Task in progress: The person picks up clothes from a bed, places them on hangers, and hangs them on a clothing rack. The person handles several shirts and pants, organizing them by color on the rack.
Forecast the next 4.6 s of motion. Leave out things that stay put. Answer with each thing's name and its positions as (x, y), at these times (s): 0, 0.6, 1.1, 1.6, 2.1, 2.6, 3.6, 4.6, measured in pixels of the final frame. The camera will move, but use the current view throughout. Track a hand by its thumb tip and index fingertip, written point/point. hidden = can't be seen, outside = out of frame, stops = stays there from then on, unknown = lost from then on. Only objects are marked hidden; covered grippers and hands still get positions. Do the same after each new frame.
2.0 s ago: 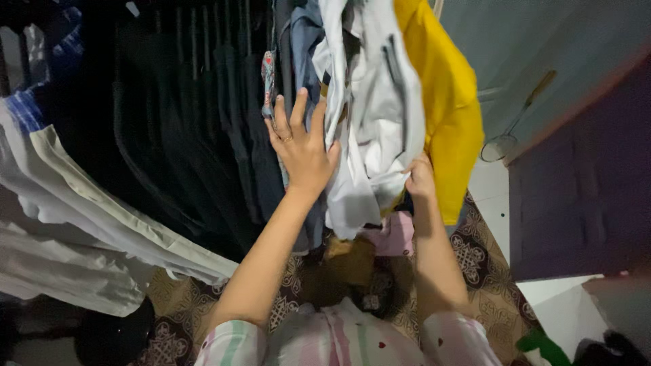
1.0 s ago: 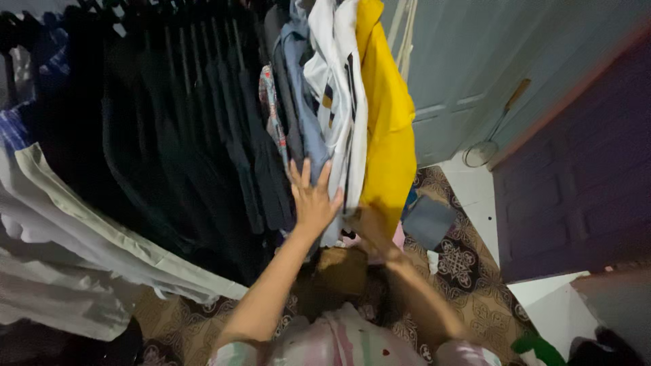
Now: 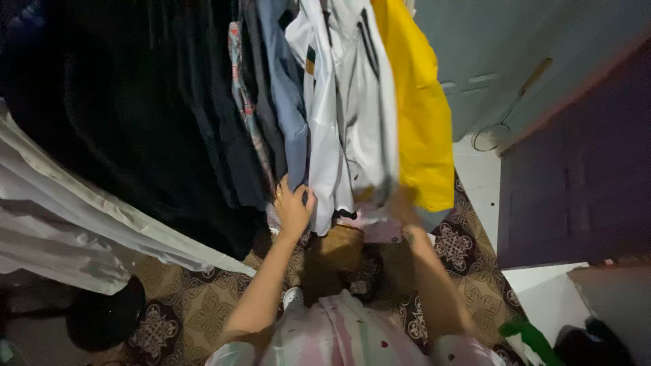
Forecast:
light grey jacket with black stripes: (368, 107) (325, 237) stops
left hand: (311, 192)/(305, 190) (322, 247)/(308, 237) (239, 288)/(217, 281) outside outside outside outside outside
right hand: (393, 195)/(397, 185) (385, 208)/(386, 204) (301, 269)/(292, 241) outside outside outside outside outside

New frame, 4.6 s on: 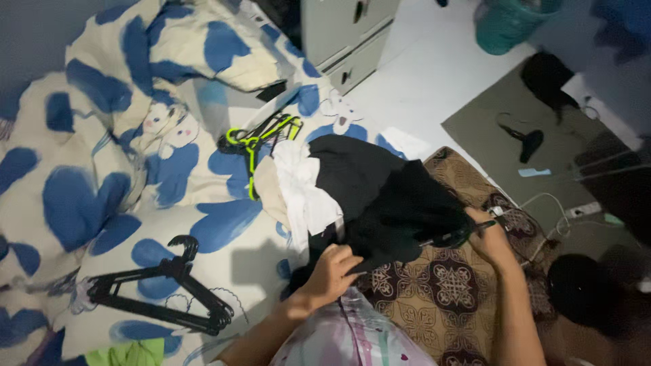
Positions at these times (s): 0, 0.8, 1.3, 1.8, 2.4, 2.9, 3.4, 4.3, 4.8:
black hoodie with white star print: (407, 224) outside outside outside outside hidden hidden hidden hidden
left hand: (358, 275)/(360, 258) (513, 290)/(513, 267) (631, 295)/outside outside outside outside unknown
right hand: (466, 232)/(463, 212) outside unknown

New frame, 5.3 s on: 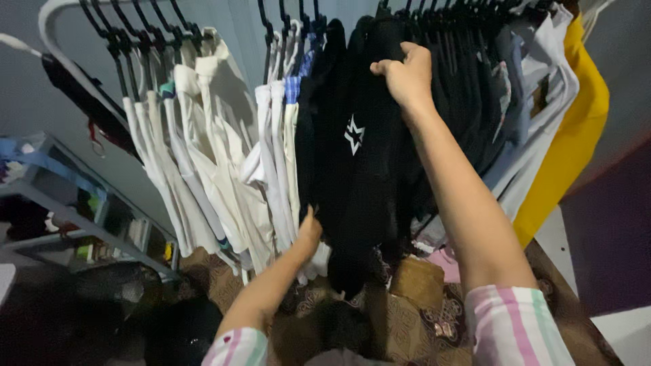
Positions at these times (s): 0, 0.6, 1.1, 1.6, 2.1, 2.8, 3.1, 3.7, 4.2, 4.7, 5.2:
black hoodie with white star print: (366, 147) (366, 138) (381, 133) (380, 136) (375, 131) stops
cream pants with blue plaid waistband: (293, 158) (293, 158) (293, 158) (293, 158) (293, 158) (293, 158) (293, 158) (293, 158) (293, 158) (317, 160) (342, 167)
white elastic-waist pants: (272, 163) (272, 163) (272, 163) (272, 163) (272, 163) (292, 174) (290, 170) (292, 170) (292, 168) (294, 170) (313, 172)
plain black garment: (317, 142) (316, 156) (334, 129) (334, 129) (334, 129) (334, 129) (334, 129) (330, 134) (345, 138) (331, 141) (331, 141)
left hand: (316, 236)/(313, 229) (328, 255)/(323, 237) (356, 177)/(353, 175) (328, 177)/(327, 178) (351, 191)/(348, 176) (297, 86)/(296, 72) (295, 90)/(292, 70) (306, 91)/(289, 58) (304, 93)/(279, 58) (302, 92)/(287, 61) (331, 81)/(312, 57)
right hand: (376, 67)/(402, 43) (371, 61)/(395, 49) (399, 127)/(405, 88) (392, 187)/(384, 172) (402, 208)/(396, 208) (358, 62)/(373, 43) (342, 59)/(339, 48) (326, 67)/(334, 77) (365, 63)/(370, 66) (312, 66)/(317, 56) (349, 61)/(353, 60)

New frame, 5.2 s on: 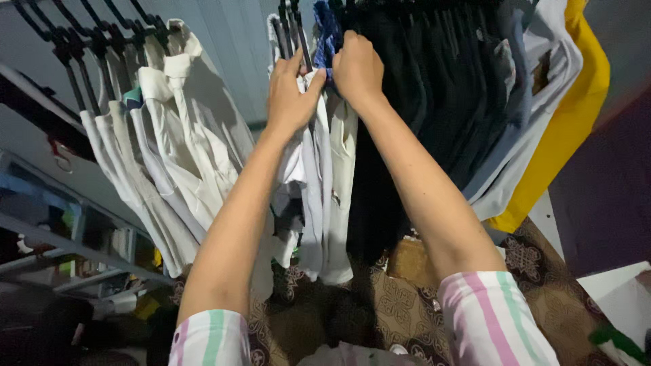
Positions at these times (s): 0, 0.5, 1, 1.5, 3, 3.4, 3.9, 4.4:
cream pants with blue plaid waistband: (344, 168) (347, 134) (347, 134) hidden hidden hidden hidden hidden
left hand: (324, 73)/(301, 46) (247, 204)/(232, 185) outside outside outside outside unknown
right hand: (342, 48)/(346, 46) (329, 167)/(330, 146) (305, 317)/(277, 287) outside outside outside unknown

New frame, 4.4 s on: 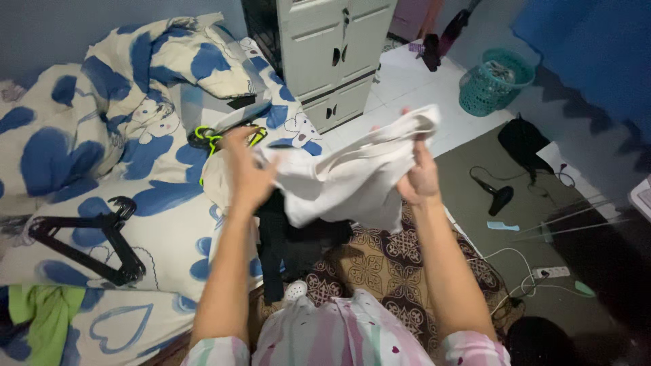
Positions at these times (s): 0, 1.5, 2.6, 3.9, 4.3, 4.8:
white t-shirt: (351, 178) (145, 253) (244, 248) (419, 202) (392, 165) (469, 166)
black plastic hanger: hidden hidden (321, 189) (436, 106) (476, 135) (586, 150)
left hand: (276, 157)/(254, 132) (127, 306)/(115, 284) (247, 210)/(261, 174) (405, 103)/(393, 88) (378, 129)/(372, 101) (378, 193)/(380, 180)
right hand: (420, 137)/(403, 113) (119, 250)/(132, 241) (370, 191)/(366, 188) (469, 156)/(506, 123) (509, 161)/(517, 157) outside

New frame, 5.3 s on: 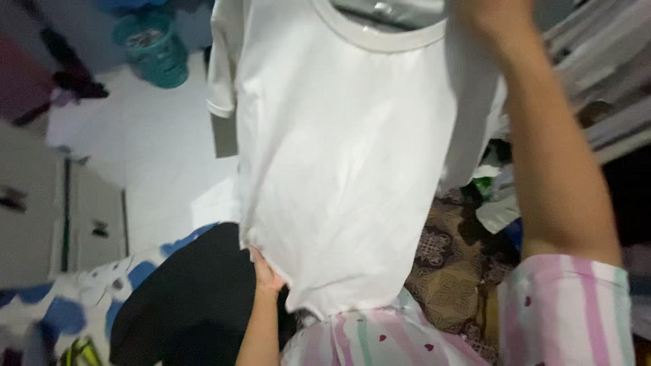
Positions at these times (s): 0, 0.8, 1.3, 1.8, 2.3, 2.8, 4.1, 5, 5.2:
white t-shirt: (346, 153) (504, 148) (650, 152) (628, 92) outside outside outside hidden hidden
black plastic hanger: (387, 14) (608, 72) outside outside outside outside hidden hidden hidden
left hand: (263, 245)/(292, 241) (361, 190)/(359, 194) (481, 125)/(480, 126) (608, 66)/(612, 76) (599, 73)/(588, 78) (597, 64)/(605, 58) (509, 70)/(509, 59) (303, 168)/(289, 155) (223, 252)/(209, 249)
right hand: outside (623, 103)/(621, 108) outside outside outside outside (634, 19)/outside (342, 110)/(341, 77) (269, 177)/(259, 148)

